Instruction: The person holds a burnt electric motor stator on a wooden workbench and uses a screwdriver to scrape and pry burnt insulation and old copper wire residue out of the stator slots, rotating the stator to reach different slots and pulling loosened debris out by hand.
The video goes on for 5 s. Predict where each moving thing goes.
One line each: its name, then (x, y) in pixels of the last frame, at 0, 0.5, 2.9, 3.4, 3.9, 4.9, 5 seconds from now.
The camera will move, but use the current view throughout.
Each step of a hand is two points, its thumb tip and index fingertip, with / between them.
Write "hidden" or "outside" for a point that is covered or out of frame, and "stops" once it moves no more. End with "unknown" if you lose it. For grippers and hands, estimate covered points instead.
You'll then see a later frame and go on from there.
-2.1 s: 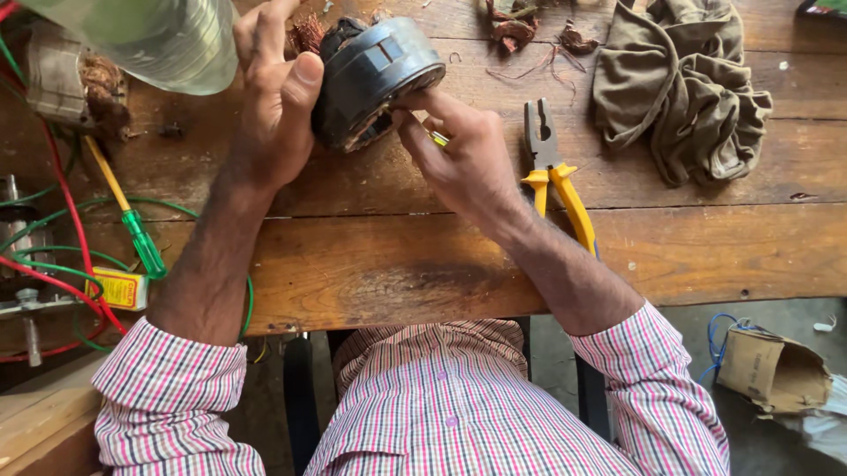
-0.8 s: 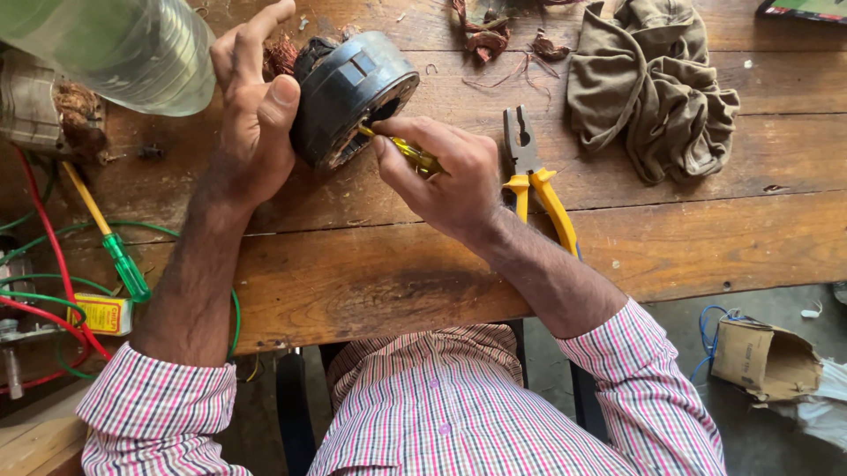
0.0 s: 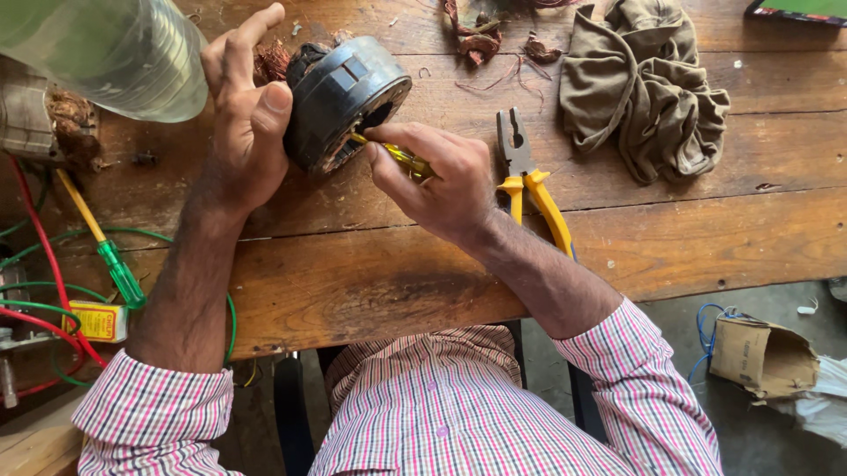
left hand: (281, 96)/(296, 70) (280, 97)/(281, 28) (291, 111)/(301, 111) (288, 114)/(308, 106) (287, 112)/(304, 110) (282, 109)/(292, 117) (282, 108)/(293, 115)

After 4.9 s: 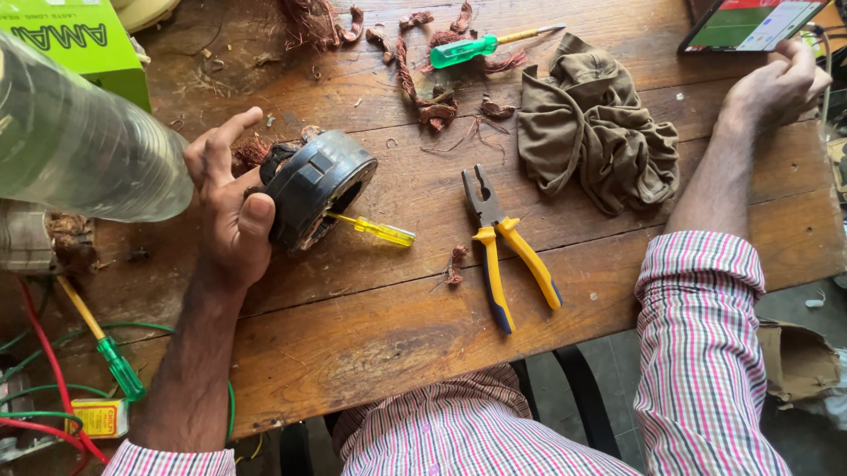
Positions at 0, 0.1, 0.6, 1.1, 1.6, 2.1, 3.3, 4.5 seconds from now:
dark grey motor stator: (320, 188) (321, 188) (319, 188) (318, 188) (319, 188) (322, 181) (292, 170) (278, 171)
left hand: (262, 196)/(276, 193) (262, 195)/(276, 191) (260, 199)/(292, 171) (261, 196)/(290, 173) (259, 194)/(286, 177) (268, 189)/(291, 168) (224, 204)/(246, 127) (212, 182)/(226, 114)
right hand: (810, 30)/(794, 17) (810, 22)/(788, 15) (791, 42)/outside (791, 32)/(784, 11) (813, 25)/(797, 10) (701, 16)/outside (331, 212)/(306, 178) (310, 201)/(300, 168)

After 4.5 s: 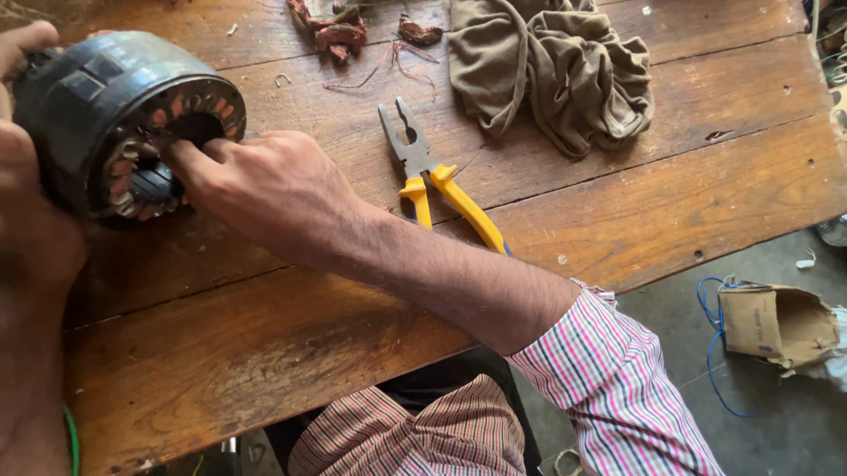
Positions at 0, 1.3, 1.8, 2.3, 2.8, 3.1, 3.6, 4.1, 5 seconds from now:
left hand: outside/(44, 51) (7, 139)/(66, 51) (11, 139)/(59, 49) (5, 156)/(71, 91) (12, 151)/(73, 96) (13, 146)/(63, 80) (17, 140)/(61, 73) (21, 142)/(60, 71) (22, 133)/(70, 61)
right hand: (201, 173)/(178, 129) (207, 145)/(177, 93) (183, 157)/(162, 95) (175, 175)/(166, 112) (184, 164)/(189, 119) (202, 154)/(195, 108) (180, 165)/(211, 134) (203, 160)/(177, 90) (202, 151)/(172, 92)

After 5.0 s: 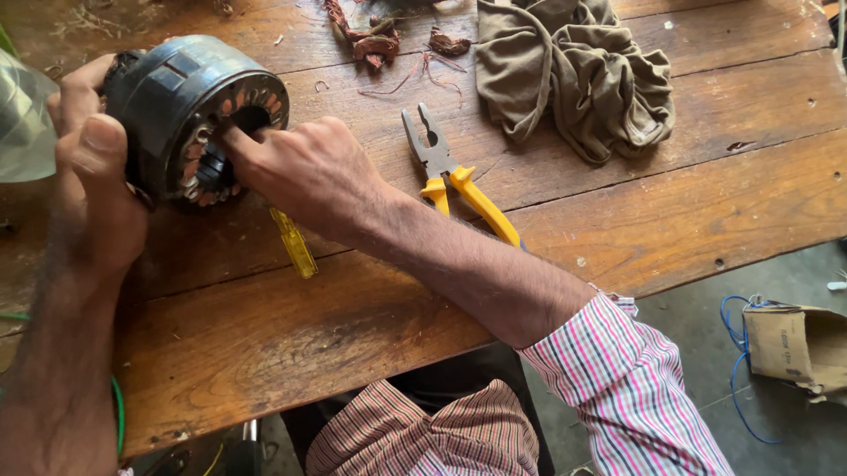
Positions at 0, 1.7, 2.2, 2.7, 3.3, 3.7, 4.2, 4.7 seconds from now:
dark grey motor stator: (195, 119) hidden hidden hidden (265, 113) (265, 116) (264, 118) (250, 112)
small yellow screwdriver: (290, 239) (290, 239) (290, 239) (290, 239) (322, 162) (341, 191) (329, 200) (284, 177)
right hand: (241, 152)/(219, 96) (181, 188)/(190, 183) unknown

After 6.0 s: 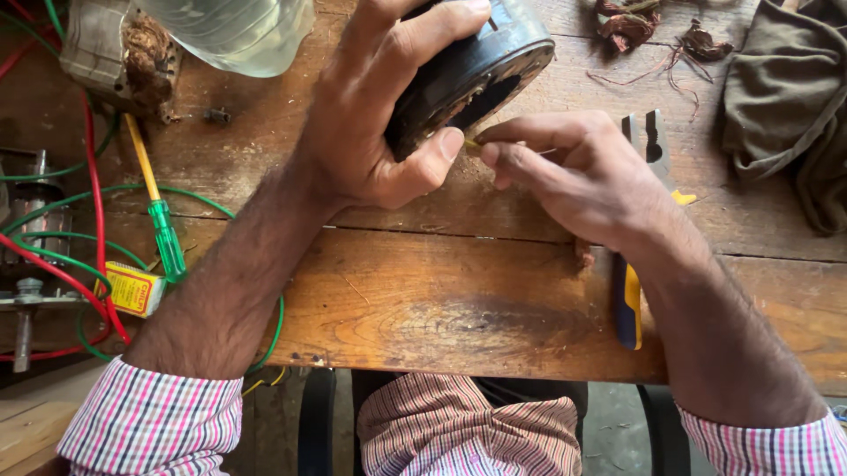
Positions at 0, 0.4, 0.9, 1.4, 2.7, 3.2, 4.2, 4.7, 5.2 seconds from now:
dark grey motor stator: (466, 73) (466, 73) (443, 69) (433, 69) (440, 69) stops
small yellow screwdriver: (476, 145) (535, 146) (526, 161) (513, 161) (525, 152) (485, 135) (542, 128) (535, 134) (529, 139)
left hand: (441, 129)/(454, 26) (430, 117)/(459, 41) (490, 212)/(466, 138) (459, 204)/(434, 120) (475, 188)/(440, 106) (457, 188)/(426, 105) (462, 179)/(426, 107) (459, 193)/(432, 95) (471, 195)/(435, 111)
right hand: (497, 147)/(480, 141) (508, 141)/(511, 127) (489, 154)/(491, 140) (481, 152)/(482, 144) (493, 142)/(504, 139) (480, 152)/(481, 131) (500, 114)/(496, 113) (482, 110)/(472, 109) (494, 124)/(503, 117)

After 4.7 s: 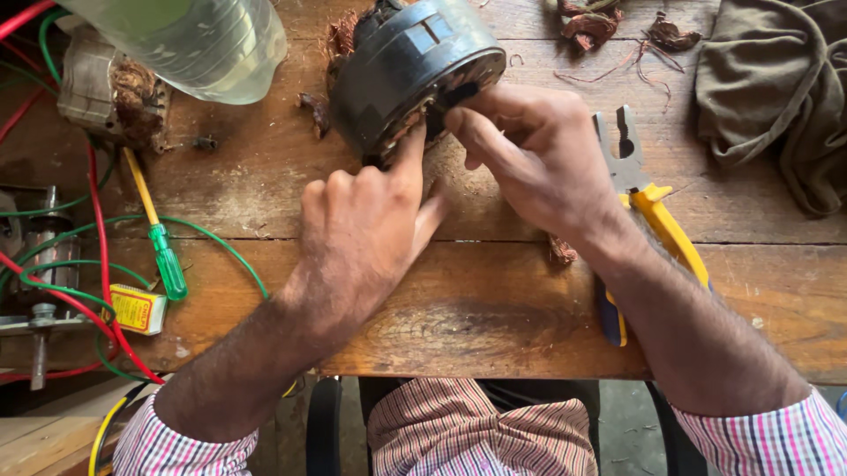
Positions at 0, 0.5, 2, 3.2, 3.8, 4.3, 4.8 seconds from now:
small yellow screwdriver: (506, 137) (501, 143) (500, 162) (485, 181) (485, 185) (481, 180) (477, 187)
left hand: (445, 199)/(410, 107) (455, 201)/(413, 122) (431, 159)/(415, 121) (394, 109)/(373, 33) (412, 102)/(366, 21) (411, 101)/(366, 23) (378, 83)/(343, 7)
right hand: (456, 118)/(447, 118) (469, 130)/(478, 123) (466, 144)/(475, 140) (457, 183)/(466, 168) (461, 175)/(466, 166) (460, 167)/(459, 171) (467, 157)/(454, 186)

